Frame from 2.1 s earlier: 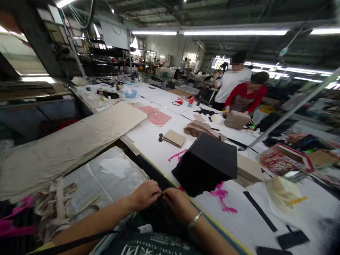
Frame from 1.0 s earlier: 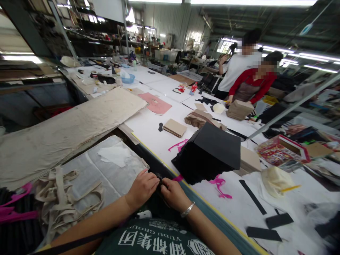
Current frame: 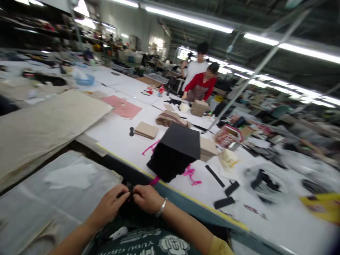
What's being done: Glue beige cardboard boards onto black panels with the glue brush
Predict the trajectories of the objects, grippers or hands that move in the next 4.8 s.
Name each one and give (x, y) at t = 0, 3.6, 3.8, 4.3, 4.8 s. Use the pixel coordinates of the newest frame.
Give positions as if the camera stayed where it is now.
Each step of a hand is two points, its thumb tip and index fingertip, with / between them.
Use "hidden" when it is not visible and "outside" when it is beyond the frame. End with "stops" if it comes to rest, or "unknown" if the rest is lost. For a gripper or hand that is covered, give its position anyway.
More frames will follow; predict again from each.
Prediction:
black fabric strip: (131, 191) (159, 183) (153, 200) (96, 244) (93, 241)
small pink-handled thread snips: (251, 209) hidden (225, 235) outside outside
left hand: (130, 193)/(129, 198) (161, 185)/(157, 187) (154, 207)/(147, 193) (100, 252)/(89, 218) (105, 247)/(98, 218)

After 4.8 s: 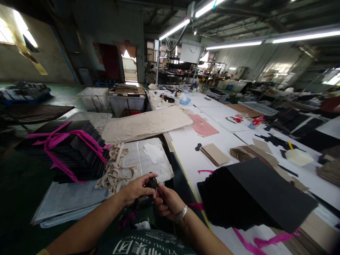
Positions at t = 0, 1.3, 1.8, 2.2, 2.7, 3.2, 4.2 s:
black fabric strip: (152, 184) (154, 202) (149, 205) (147, 207) (138, 204) (153, 195) (146, 217)
small pink-handled thread snips: (159, 191) (159, 206) (154, 208) (152, 211) (154, 213) (163, 192) (170, 211)
left hand: (156, 192)/(158, 177) (155, 206)/(154, 212) (149, 211)/(146, 219) (143, 214)/(139, 221) (139, 210)/(139, 208) (153, 199)/(154, 189) (136, 220)/(124, 225)
right hand: (159, 181)/(155, 195) (160, 197)/(158, 213) (157, 199)/(153, 218) (156, 201)/(152, 219) (154, 201)/(150, 221) (156, 202)/(156, 194) (162, 213)/(170, 234)

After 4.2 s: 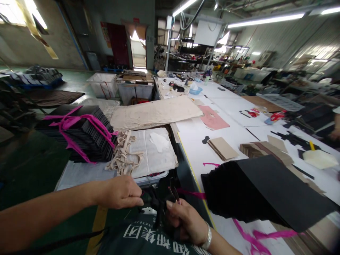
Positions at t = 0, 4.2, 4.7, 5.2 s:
black fabric strip: (151, 198) (175, 210) hidden hidden
small pink-handled thread snips: (175, 196) outside stops
left hand: (142, 200)/(131, 203) (182, 224)/(175, 231) unknown
right hand: (167, 197)/(174, 217) (223, 245)/(219, 239) (197, 199)/(194, 196) (197, 217)/(198, 216)

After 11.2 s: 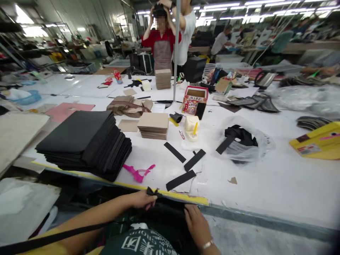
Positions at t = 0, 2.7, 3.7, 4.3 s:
black fabric strip: (152, 193) (120, 183) (140, 182) (114, 205)
pink fabric strip: (139, 173) (106, 226) outside (80, 246)
left hand: (158, 196)/(154, 209) (122, 185)/(129, 193) (143, 186)/(146, 192) (131, 194)/(148, 176)
right hand: (188, 212)/(183, 207) (141, 200)/(147, 190) (128, 195)/(143, 200) (146, 180)/(140, 191)

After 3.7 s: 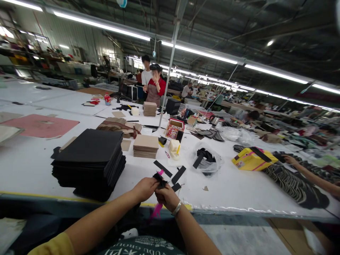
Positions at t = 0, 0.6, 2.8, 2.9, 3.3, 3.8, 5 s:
black fabric strip: (159, 181) (149, 193) (149, 178) (148, 177) (142, 196) (142, 189) (147, 178)
pink fabric strip: (159, 202) (169, 185) (159, 195) (158, 191) (155, 183) (152, 174) (150, 177)
left hand: (161, 183)/(161, 188) (163, 182)/(166, 174) (152, 191)/(159, 188) (152, 186)/(155, 186) (153, 172)/(153, 174) (154, 170)/(151, 174) (149, 181)/(151, 181)
right hand: (155, 188)/(162, 192) (169, 174)/(165, 182) (157, 193)/(160, 195) unknown

